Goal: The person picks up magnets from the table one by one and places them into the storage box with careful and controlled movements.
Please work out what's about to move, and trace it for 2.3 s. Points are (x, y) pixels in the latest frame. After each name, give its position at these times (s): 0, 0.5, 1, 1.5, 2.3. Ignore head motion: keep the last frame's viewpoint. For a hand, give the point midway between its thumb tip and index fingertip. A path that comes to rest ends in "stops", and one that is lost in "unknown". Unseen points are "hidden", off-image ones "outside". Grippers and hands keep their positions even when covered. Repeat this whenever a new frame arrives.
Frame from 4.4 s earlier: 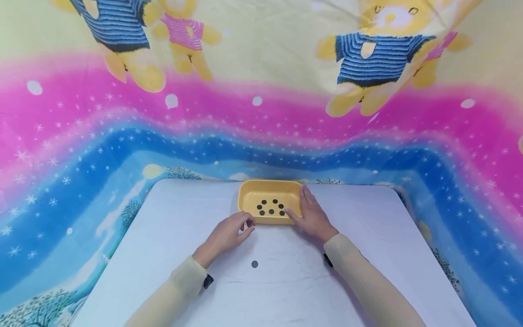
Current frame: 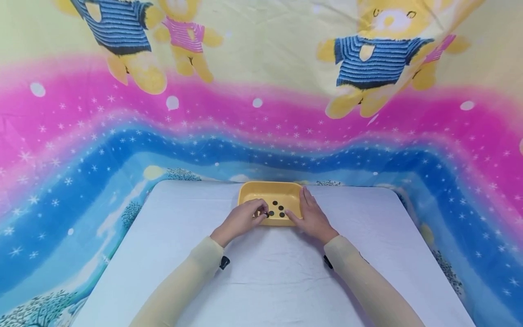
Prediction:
small black round magnet: (267, 214) (271, 204) hidden hidden hidden
left hand: (270, 216) (273, 205) stops

